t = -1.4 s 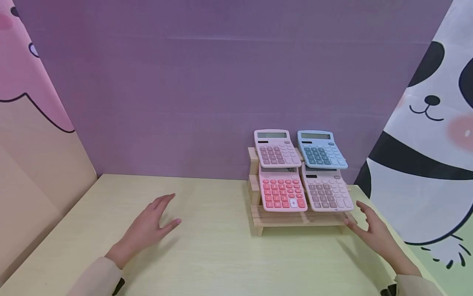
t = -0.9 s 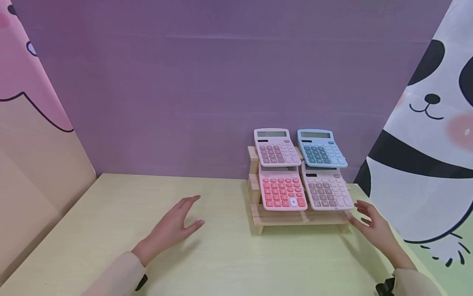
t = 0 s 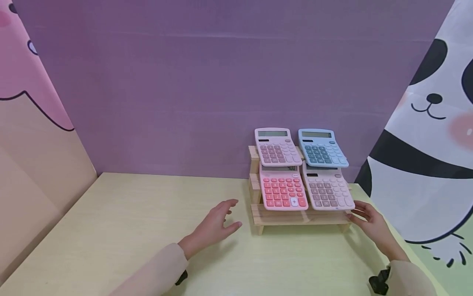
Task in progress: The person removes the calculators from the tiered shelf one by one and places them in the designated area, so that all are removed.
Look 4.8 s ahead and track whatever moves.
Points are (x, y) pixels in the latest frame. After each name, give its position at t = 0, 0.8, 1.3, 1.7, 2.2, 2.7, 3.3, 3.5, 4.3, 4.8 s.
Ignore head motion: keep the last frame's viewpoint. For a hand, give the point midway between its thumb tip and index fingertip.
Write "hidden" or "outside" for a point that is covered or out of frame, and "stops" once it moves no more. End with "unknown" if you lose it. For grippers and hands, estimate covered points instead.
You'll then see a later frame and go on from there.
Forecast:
left hand: (248, 210) (263, 208) (267, 210) stops

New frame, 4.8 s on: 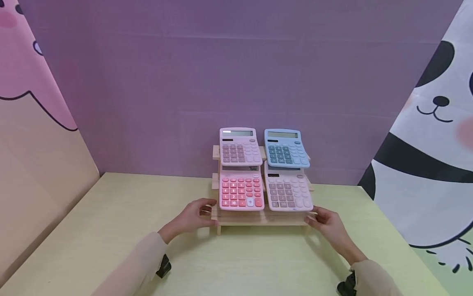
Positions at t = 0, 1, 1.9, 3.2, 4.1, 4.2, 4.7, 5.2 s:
right hand: (311, 210) (314, 212) (313, 211) (311, 210) (318, 208) (319, 206) (324, 188) (324, 169)

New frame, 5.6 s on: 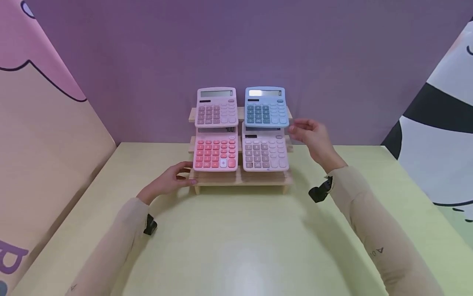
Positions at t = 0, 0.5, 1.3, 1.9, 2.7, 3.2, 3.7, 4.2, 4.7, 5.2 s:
blue calculator: (266, 108) (266, 108) (266, 108) (266, 108) (270, 106) (283, 106) (301, 108) (320, 114) (324, 126) (318, 138)
right hand: (297, 126) (294, 124) (293, 123) (293, 123) (296, 121) (309, 121) (328, 124) (348, 128) (352, 142) (345, 151)

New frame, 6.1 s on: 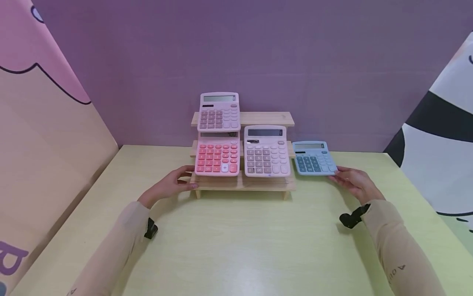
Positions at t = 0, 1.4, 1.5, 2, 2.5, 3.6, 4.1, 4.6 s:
right hand: (340, 169) (338, 170) (338, 170) (339, 170) (339, 170) (345, 163) (334, 149) (316, 146)

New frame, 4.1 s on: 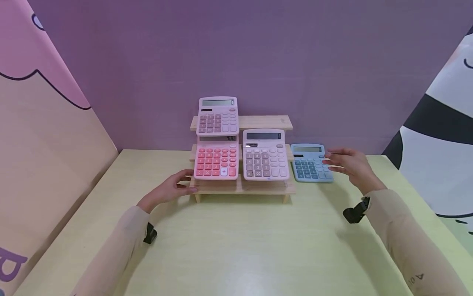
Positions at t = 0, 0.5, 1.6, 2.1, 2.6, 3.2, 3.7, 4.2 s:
right hand: (332, 152) (314, 149) (268, 142) (255, 135) (247, 132) stops

